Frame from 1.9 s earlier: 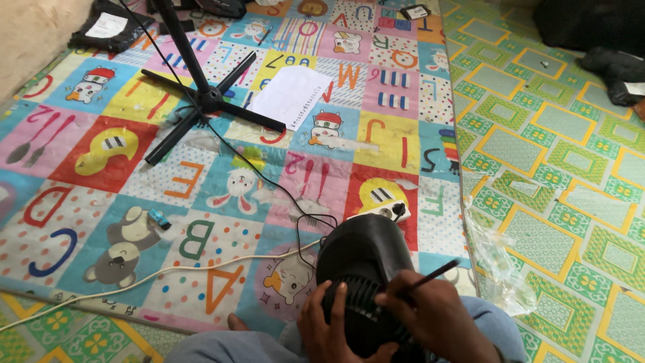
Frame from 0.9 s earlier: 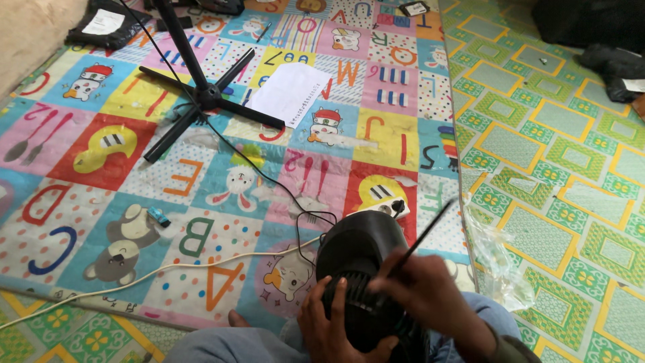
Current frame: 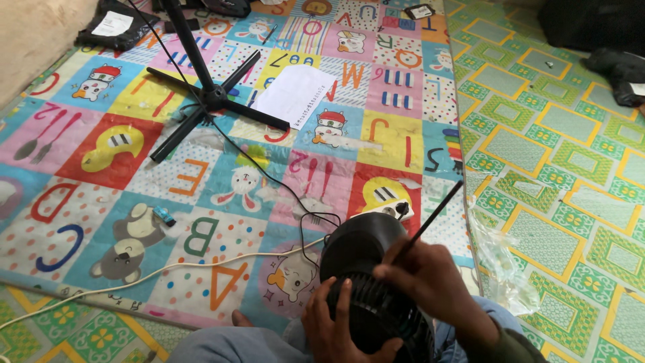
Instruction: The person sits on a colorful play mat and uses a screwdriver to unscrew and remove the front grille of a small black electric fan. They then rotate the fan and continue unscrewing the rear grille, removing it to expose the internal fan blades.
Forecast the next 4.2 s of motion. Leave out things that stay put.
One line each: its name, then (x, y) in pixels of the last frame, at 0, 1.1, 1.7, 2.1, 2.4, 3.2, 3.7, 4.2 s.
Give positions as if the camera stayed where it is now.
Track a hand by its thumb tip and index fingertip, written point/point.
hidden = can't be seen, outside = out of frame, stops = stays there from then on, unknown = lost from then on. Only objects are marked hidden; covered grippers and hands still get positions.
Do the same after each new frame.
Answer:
thin black screwdriver-like tool: (421, 231) (394, 231) (381, 235) (399, 226) (386, 236) (379, 240) (388, 230) (370, 238)
left hand: (397, 336)/(344, 280) (399, 338)/(333, 282) (399, 336)/(331, 282) stops
right hand: (376, 277)/(388, 272) (366, 265)/(380, 260) (355, 283)/(367, 273) (363, 267)/(377, 262) (359, 268)/(373, 262) (354, 275)/(367, 269) (356, 272)/(367, 262) (348, 274)/(363, 267)

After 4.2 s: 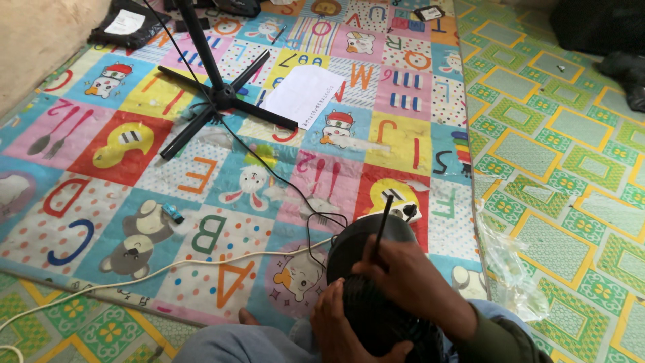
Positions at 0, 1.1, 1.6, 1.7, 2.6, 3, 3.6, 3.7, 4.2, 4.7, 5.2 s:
thin black screwdriver-like tool: (379, 238) (379, 242) (372, 244) (375, 236) (383, 228) (367, 242) (357, 232) (359, 233) (362, 229) (350, 230) (417, 220)
left hand: (409, 340)/(335, 284) (413, 340)/(335, 284) (411, 340)/(334, 283) (411, 341)/(334, 283) (411, 340)/(336, 282) (412, 339)/(336, 283) (411, 340)/(335, 283) (411, 339)/(335, 283) (412, 340)/(334, 282) (410, 339)/(335, 283) (316, 282)/(326, 279)
right hand: (356, 273)/(371, 267) (358, 277)/(370, 268) (354, 279)/(367, 270) (355, 271)/(367, 264) (361, 263)/(374, 257) (351, 274)/(363, 265) (346, 271)/(358, 262) (347, 271)/(359, 262) (347, 263)/(360, 256) (340, 273)/(353, 262) (384, 251)/(393, 253)

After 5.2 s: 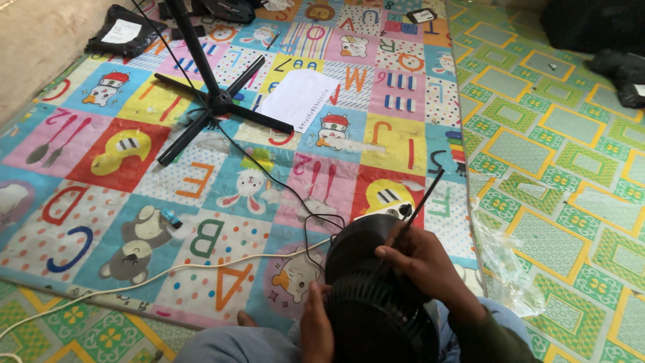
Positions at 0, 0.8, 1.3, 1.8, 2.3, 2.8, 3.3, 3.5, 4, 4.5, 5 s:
thin black screwdriver-like tool: (410, 220) (450, 254) (393, 254) (416, 246) (394, 247) (393, 241) (398, 238) (381, 252) (385, 245) (376, 245) (367, 247)
left hand: (314, 284)/(324, 281) (360, 310)/(340, 285) (361, 310)/(341, 287) (362, 311)/(341, 286) (364, 311)/(341, 287) (365, 311)/(342, 287) (364, 312)/(341, 289) (366, 314)/(340, 288) (354, 314)/(342, 288) stops
right hand: (379, 251)/(388, 252) (402, 282)/(410, 283) (369, 283)/(386, 277) (374, 271)/(389, 268) (366, 284)/(383, 280) (368, 278)/(385, 273) (367, 279)/(381, 277) (358, 281)/(372, 276) (361, 276)/(375, 272) (354, 285)/(368, 278) (353, 283)/(366, 277)

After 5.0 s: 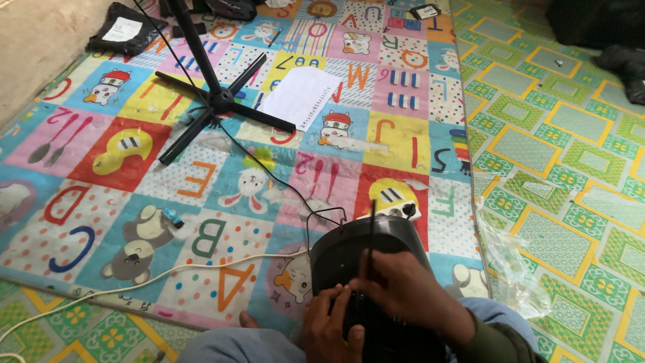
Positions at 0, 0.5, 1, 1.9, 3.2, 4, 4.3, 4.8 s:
thin black screwdriver-like tool: (369, 247) (379, 243) (363, 248) (371, 242) (361, 252) (362, 248) (354, 250) (352, 251)
left hand: (355, 317)/(347, 287) (353, 317)/(345, 287) (355, 323)/(347, 287) (344, 328)/(346, 289) (346, 329)/(346, 289) (335, 330)/(334, 279) stops
right hand: (354, 283)/(368, 278) (355, 271)/(370, 267) (348, 284)/(358, 277) (353, 285)/(365, 278) (347, 287)/(357, 279) (347, 292)/(356, 283) (344, 289)/(355, 279) (342, 290)/(350, 280)

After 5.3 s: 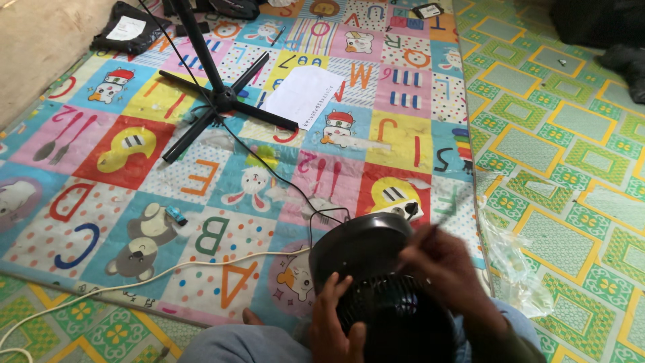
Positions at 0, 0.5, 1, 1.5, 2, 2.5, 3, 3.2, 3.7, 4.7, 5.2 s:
small black electric fan: (381, 290) (377, 287) (377, 283) (370, 277) (340, 244) (337, 239) (343, 243) (346, 243) (355, 249) stops
thin black screwdriver-like tool: (428, 235) (453, 244) (455, 242) (433, 212) (397, 189) (378, 214) (378, 195) (378, 188) (378, 170) (442, 175) (421, 208)
left hand: (357, 316)/(333, 276) (366, 302)/(333, 273) (347, 322)/(327, 295) (361, 320)/(317, 276) (294, 221)/(281, 217) (285, 209)/(277, 207) (282, 215)/(286, 207) (285, 216)/(292, 207) (301, 224)/(304, 211) (304, 222)/(303, 212) (306, 222)/(305, 213)
right hand: (410, 256)/(414, 262) (451, 264)/(431, 263) (442, 262)/(439, 269) (422, 235)/(427, 243) (388, 207)/(391, 213) (384, 233)/(380, 230) (358, 258)/(379, 201) (364, 250)/(377, 195) (376, 220)/(380, 181) (410, 199)/(401, 202) (389, 216)/(386, 209)

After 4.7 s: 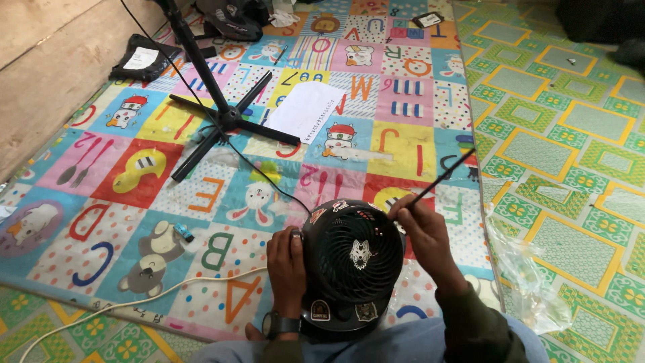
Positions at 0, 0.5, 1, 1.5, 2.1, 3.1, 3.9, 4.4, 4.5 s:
thin black screwdriver-like tool: (431, 187) (409, 222) (403, 236) (393, 230) (421, 230) (424, 244) (420, 300) (407, 293) (405, 284)
right hand: (400, 211)/(392, 215) (378, 230)/(374, 224) (372, 234)/(369, 228) (370, 235)/(369, 229) (378, 228)/(375, 222) (384, 239)/(379, 232) (373, 281)/(370, 272) (369, 275)/(366, 268) (367, 272)/(364, 266)

